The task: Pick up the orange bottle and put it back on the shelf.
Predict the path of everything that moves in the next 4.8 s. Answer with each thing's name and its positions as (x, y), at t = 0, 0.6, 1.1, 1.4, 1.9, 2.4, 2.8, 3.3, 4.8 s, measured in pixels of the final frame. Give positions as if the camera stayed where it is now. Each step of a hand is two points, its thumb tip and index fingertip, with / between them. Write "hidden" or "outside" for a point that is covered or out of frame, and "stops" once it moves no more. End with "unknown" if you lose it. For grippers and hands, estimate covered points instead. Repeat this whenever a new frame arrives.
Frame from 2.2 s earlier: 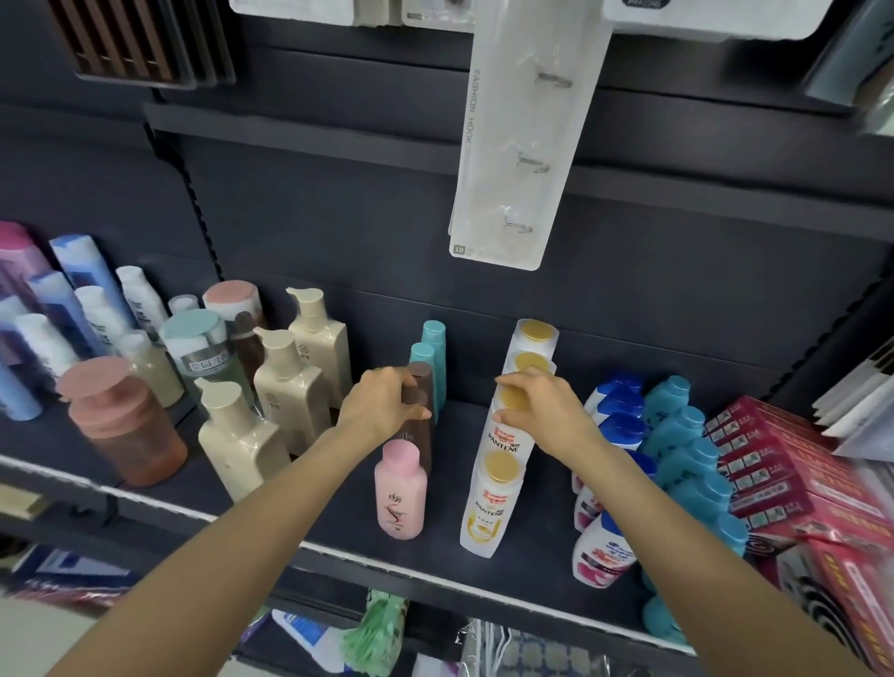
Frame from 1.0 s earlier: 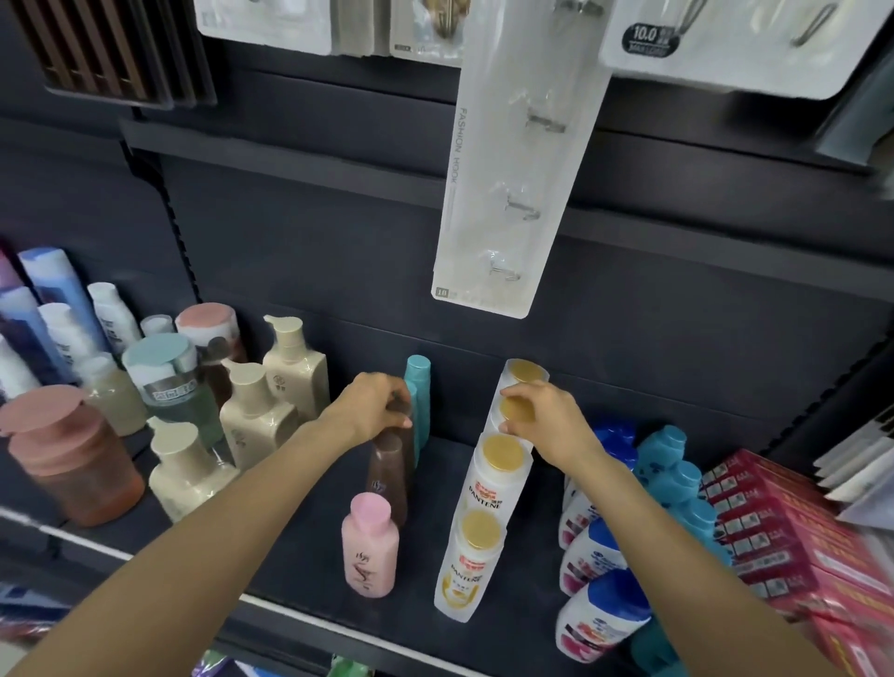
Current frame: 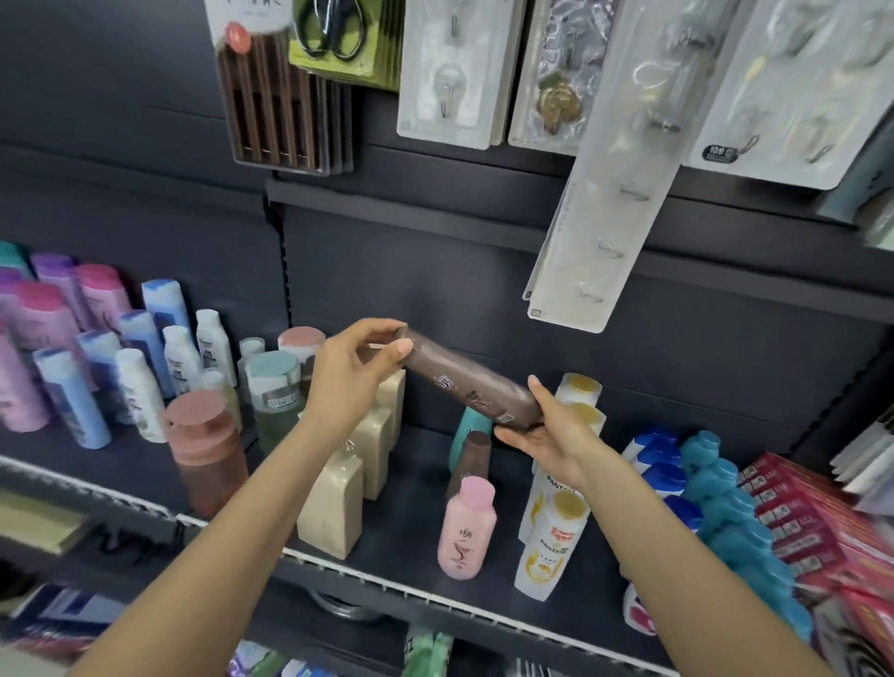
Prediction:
brown bottle: (469, 380) (476, 384) (496, 381) (472, 374) (465, 363) (486, 398) (487, 429) (482, 441) (476, 432)
teal bottle: (465, 437) (465, 437) (465, 437) (465, 437) (465, 437) (465, 437) (465, 437) (465, 437) (479, 394)
left hand: (404, 342)/(408, 326) (409, 436)/(412, 387) (433, 421)/(430, 377) (425, 369)/(418, 341) (441, 327)/(433, 314) (498, 371)/(487, 354) (502, 413)/(490, 395) (498, 432)/(484, 411) (485, 356)/(479, 354)
right hand: (523, 379)/(507, 399) (543, 374)/(543, 333) (562, 371)/(565, 338) (540, 387)/(535, 377) (519, 388)/(523, 399) (550, 450)/(554, 419) (551, 451)/(552, 418) (553, 450)/(554, 420) (537, 395)/(536, 378)

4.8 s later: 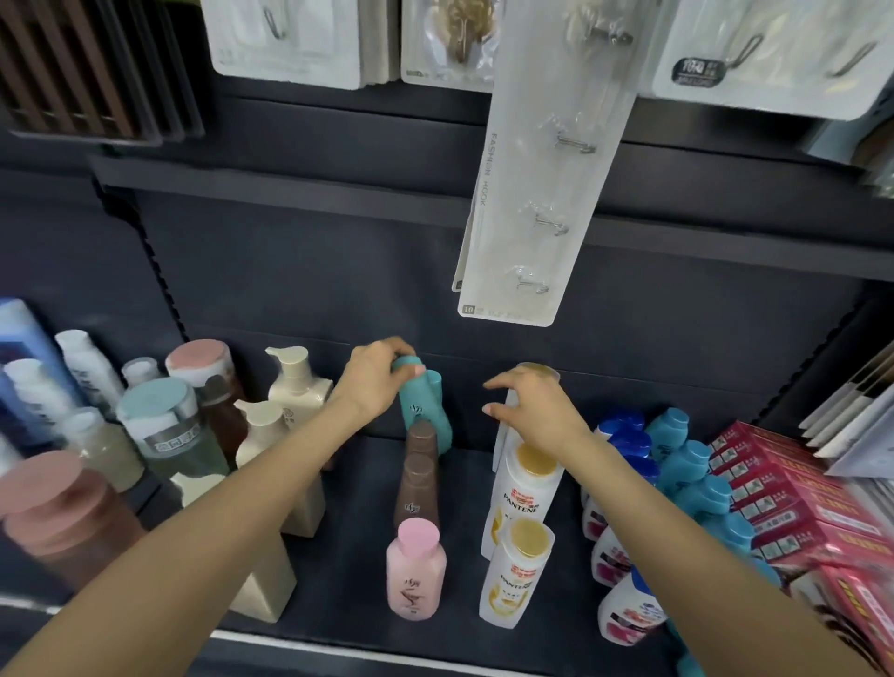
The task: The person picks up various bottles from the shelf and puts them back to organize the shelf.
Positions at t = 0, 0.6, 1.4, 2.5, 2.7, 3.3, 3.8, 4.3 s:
teal bottle: (420, 402) (372, 368) (361, 380) (412, 364) (412, 366) (427, 405) (426, 419) (421, 424)
left hand: (419, 363)/(412, 359) (284, 336)/(295, 326) (292, 415)/(285, 380) (339, 325)/(346, 329) (367, 317)/(366, 316) (441, 380)/(429, 361) (443, 417)/(432, 392) (438, 379)/(425, 381)
right hand: (485, 404)/(483, 380) (462, 354)/(449, 386) (443, 392)/(454, 327) (471, 356)/(470, 391) (489, 380)/(495, 383) (525, 386)/(520, 365) (540, 378)/(523, 369) (530, 372)/(519, 368)

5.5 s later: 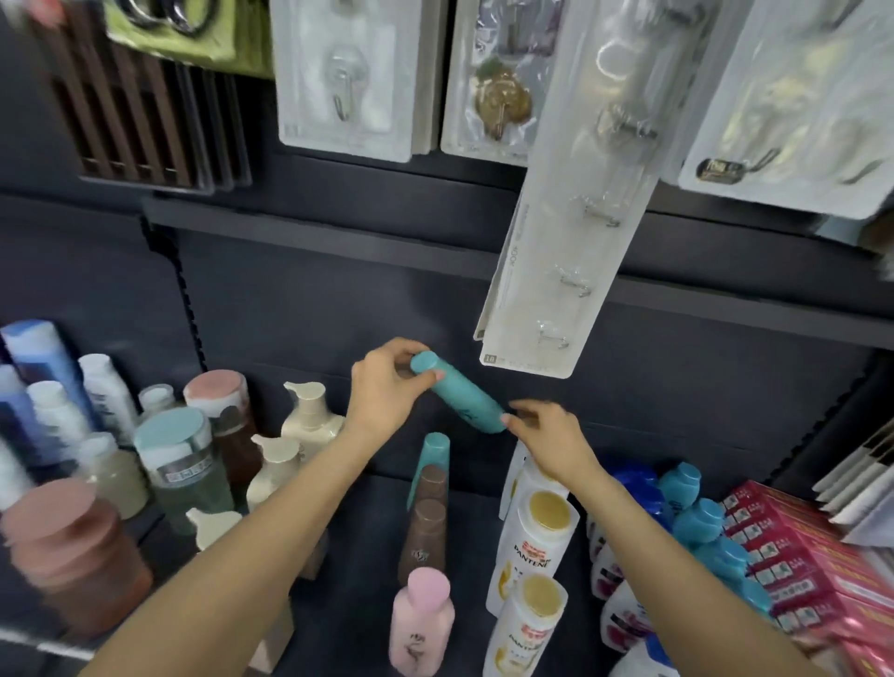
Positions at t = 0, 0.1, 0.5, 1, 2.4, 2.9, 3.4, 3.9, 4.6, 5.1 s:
teal bottle: (460, 394) (451, 387) (401, 416) (348, 426) (423, 384) (444, 422) (450, 439) (449, 439) (415, 440) (415, 440)
beige pump bottle: (258, 607) (258, 607) (258, 607) (258, 607) (258, 607) (258, 607) (258, 607) (258, 607) (258, 607) (221, 598)
left hand: (438, 370)/(430, 352) (419, 364)/(409, 344) (321, 410)/(323, 370) (268, 473)/(265, 425) (411, 359)/(408, 336) (455, 404)/(444, 390) (461, 432)/(449, 414) (453, 414)/(446, 401) (145, 492)/(160, 465) (43, 563)/(61, 495)
right hand: (500, 414)/(505, 404) (497, 403)/(504, 421) (471, 423)/(460, 432) (408, 448)/(424, 382) (525, 422)/(522, 409) (537, 423)/(527, 405) (535, 425)/(526, 411) (521, 419)/(512, 409) (252, 505)/(255, 485) (184, 533)/(225, 500)

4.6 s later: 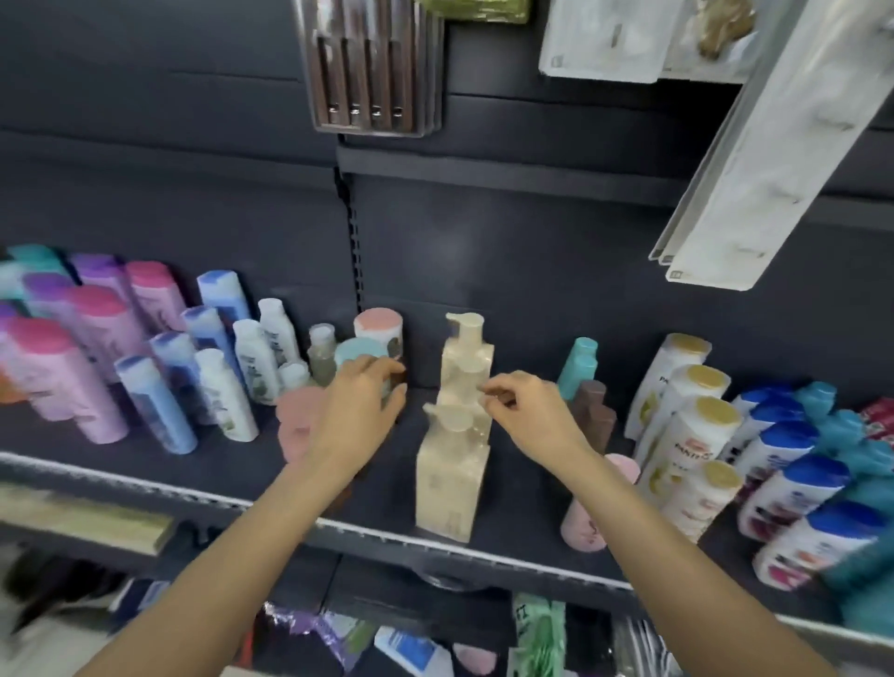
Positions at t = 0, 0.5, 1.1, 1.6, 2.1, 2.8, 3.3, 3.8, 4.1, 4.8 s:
beige pump bottle: (451, 475) (444, 475) (407, 437) (449, 383) (454, 400) (440, 454) (335, 549) (1, 661) outside outside
left hand: (397, 387)/(399, 368) (321, 442)/(315, 395) (393, 464)/(394, 399) (424, 418)/(405, 366) (453, 472)/(435, 363) (463, 502)/(433, 400) (351, 551)/(334, 491) outside outside outside
right hand: (483, 396)/(475, 383) (431, 418)/(449, 396) (429, 364)/(428, 354) (494, 312)/(514, 334) (516, 343)/(514, 302) (517, 363)/(506, 308) (317, 446)/(338, 410) outside outside outside

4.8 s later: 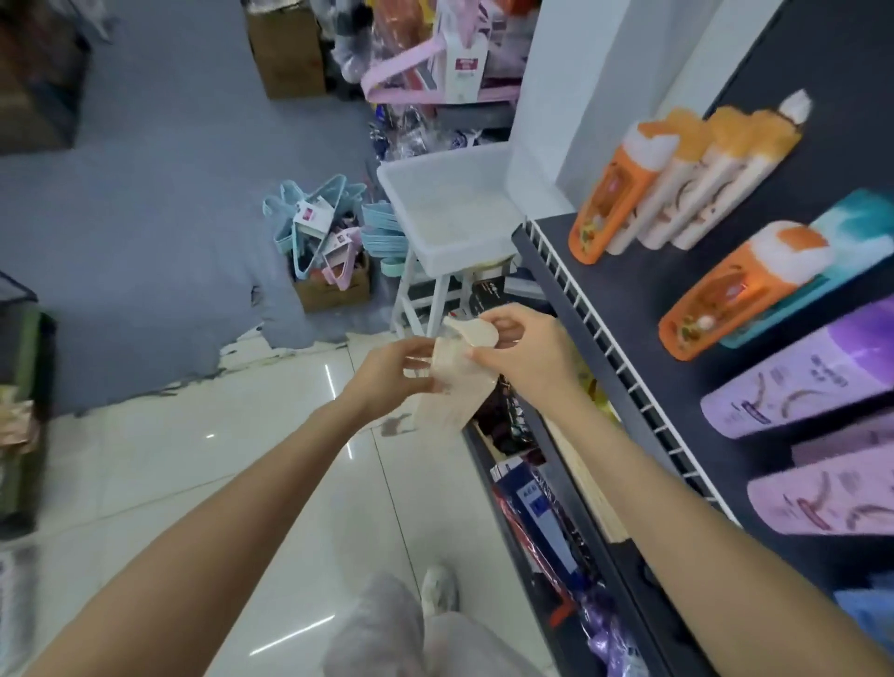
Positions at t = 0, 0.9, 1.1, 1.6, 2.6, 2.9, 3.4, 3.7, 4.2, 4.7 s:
beige pump bottle: (458, 377) (461, 129) (475, 141) (479, 157) (474, 174) (474, 174) hidden hidden hidden hidden
left hand: (444, 387)/(444, 346) (452, 145)/(457, 128) (465, 158)/(470, 144) (470, 168)/(476, 155) (450, 225)/(468, 225) (512, 348)/(535, 347) outside outside outside outside
right hand: (466, 351)/(474, 321) (470, 105)/(483, 88) (480, 122)/(492, 108) (483, 137)/(493, 128) (492, 249)/(502, 266) (533, 407)/(557, 423) outside outside outside unknown

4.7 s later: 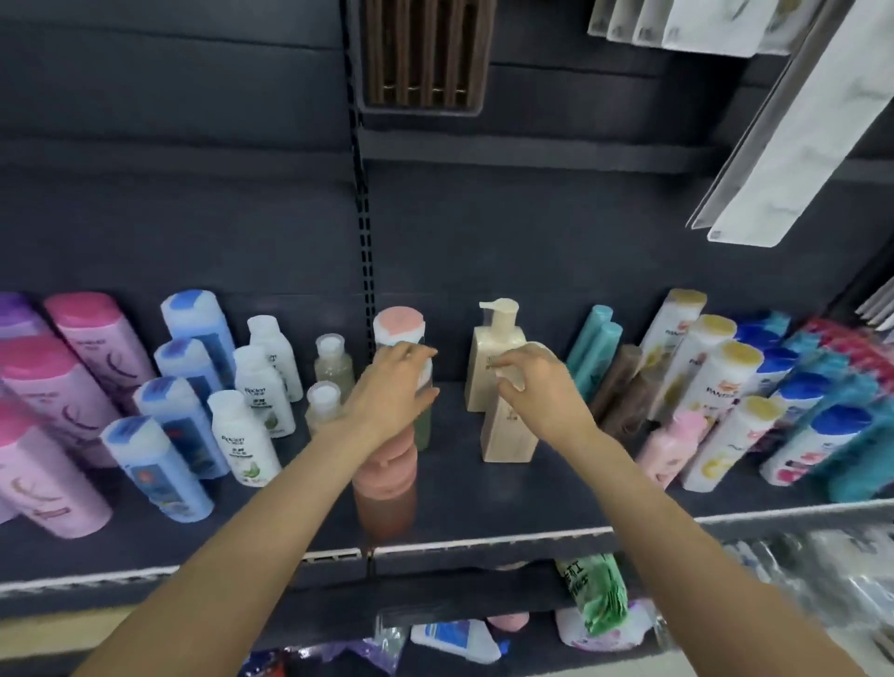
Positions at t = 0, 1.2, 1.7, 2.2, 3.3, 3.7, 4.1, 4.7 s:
beige pump bottle: (510, 416) (519, 369) (515, 277) (512, 232) (512, 202) (519, 268) (536, 310) (523, 396)
left hand: (437, 382)/(434, 342) (450, 356)/(449, 329) (513, 303)/(502, 255) (481, 283)/(471, 227) (502, 267)/(462, 170) (522, 305)/(502, 223) (520, 317)/(527, 289) (430, 360)/(431, 336)
right hand: (503, 376)/(490, 360) (540, 291)/(542, 284) (610, 170)/(601, 153) (599, 170)/(589, 187) (599, 135)/(586, 98) (613, 149)/(575, 120) (566, 198)/(553, 166) (517, 348)/(522, 325)

